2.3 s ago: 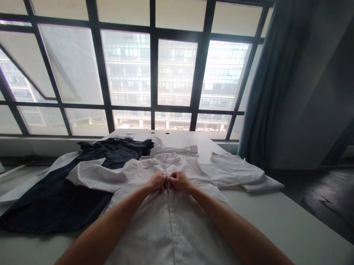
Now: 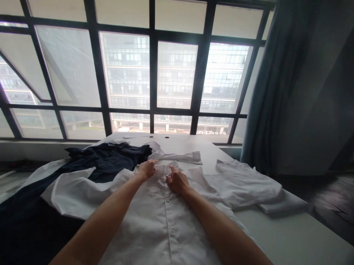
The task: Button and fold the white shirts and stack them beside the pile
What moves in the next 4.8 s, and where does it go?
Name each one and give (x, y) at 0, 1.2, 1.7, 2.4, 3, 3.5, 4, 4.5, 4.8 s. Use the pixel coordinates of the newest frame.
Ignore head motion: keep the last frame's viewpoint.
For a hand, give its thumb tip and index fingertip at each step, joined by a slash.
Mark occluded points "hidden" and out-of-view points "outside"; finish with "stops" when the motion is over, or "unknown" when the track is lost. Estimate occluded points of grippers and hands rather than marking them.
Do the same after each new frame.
white button-up shirt: (166, 215) (167, 220) stops
left hand: (153, 168)/(158, 162) (155, 166)/(154, 170) (155, 165)/(153, 163) (157, 171)/(155, 163) (158, 173)/(157, 169) (156, 169)/(153, 165) (160, 177)/(154, 174) (157, 169)/(159, 166) (179, 184)/(181, 179)
right hand: (167, 176)/(170, 166) (159, 181)/(158, 181) (159, 175)/(158, 170) (167, 169)/(168, 170) (183, 170)/(181, 163) (188, 175)/(180, 170) (187, 169)/(179, 163) (186, 173)/(181, 167) (182, 170)/(180, 163)

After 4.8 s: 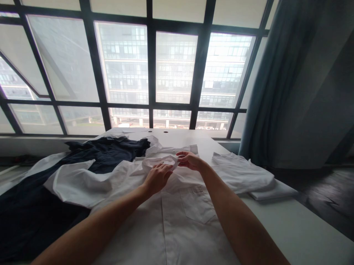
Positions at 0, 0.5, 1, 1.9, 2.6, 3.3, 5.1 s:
left hand: (175, 174)/(177, 169) (169, 172)/(170, 175) (168, 174)/(171, 171) (166, 176)/(167, 174) (167, 173)/(167, 175) (163, 172)/(167, 172) (139, 157)/(135, 157)
right hand: (178, 161)/(177, 155) (178, 162)/(175, 153) (180, 162)/(177, 153) (179, 161)/(174, 163) (176, 163)/(173, 163) (177, 167)/(174, 166) (179, 166)/(178, 164)

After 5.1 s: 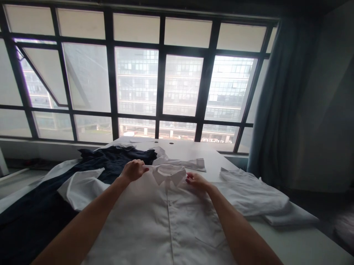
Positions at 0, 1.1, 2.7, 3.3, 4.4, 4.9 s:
white button-up shirt: (169, 219) (168, 198) (167, 198) (172, 199) (174, 230) (173, 235)
left hand: (147, 168)/(144, 168) (151, 172)/(150, 166) (114, 164)/(117, 163) (150, 207)/(155, 197) (137, 196)/(139, 186) (137, 195)/(139, 189)
right hand: (186, 181)/(185, 178) (186, 174)/(188, 165) (190, 197)/(189, 194) (185, 190)/(184, 184) (198, 192)/(197, 192) (218, 236)/(223, 227)

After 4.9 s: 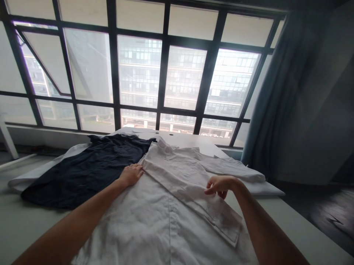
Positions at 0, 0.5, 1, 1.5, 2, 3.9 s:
white button-up shirt: (170, 199) (169, 197) (169, 198) (169, 200) (169, 201) (169, 182)
left hand: (143, 171)/(143, 168) (143, 165)/(141, 164) (133, 162)/(134, 160) (133, 160)/(134, 160) (169, 172)/(167, 168) (151, 145)/(150, 146)
right hand: (204, 197)/(209, 193) (197, 192)/(199, 188) (198, 197)/(201, 193) (205, 204)/(199, 196) (204, 206)/(200, 198) (166, 190)/(163, 179)

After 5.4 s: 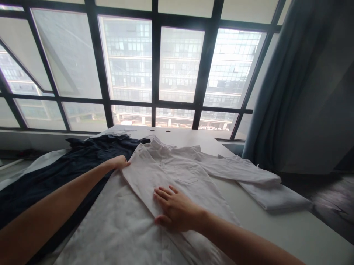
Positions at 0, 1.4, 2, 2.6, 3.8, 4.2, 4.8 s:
white button-up shirt: (163, 202) (166, 206) (163, 217) (166, 211) (165, 212) (157, 238) (161, 223)
left hand: (132, 163)/(126, 165) (151, 163)/(148, 156) (136, 179)/(134, 170) (136, 179)/(135, 170) (136, 179)/(135, 171) (123, 164)/(135, 176) (117, 202)/(112, 197)
right hand: (153, 222)/(152, 194) (160, 257)/(153, 210) (166, 221)/(161, 204) (218, 172)/(218, 173) (221, 155)/(220, 157) outside/(155, 261) (195, 177)/(194, 179)

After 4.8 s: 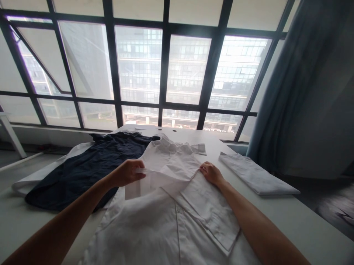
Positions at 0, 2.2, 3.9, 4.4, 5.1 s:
white button-up shirt: (174, 199) (173, 193) (176, 197) (176, 197) (175, 189)
left hand: (147, 175)/(141, 174) (162, 180)/(162, 171) (160, 163)/(158, 157) (160, 163)/(157, 157) (157, 155)/(155, 154)
right hand: (201, 169)/(200, 170) (193, 157)/(195, 157) unknown

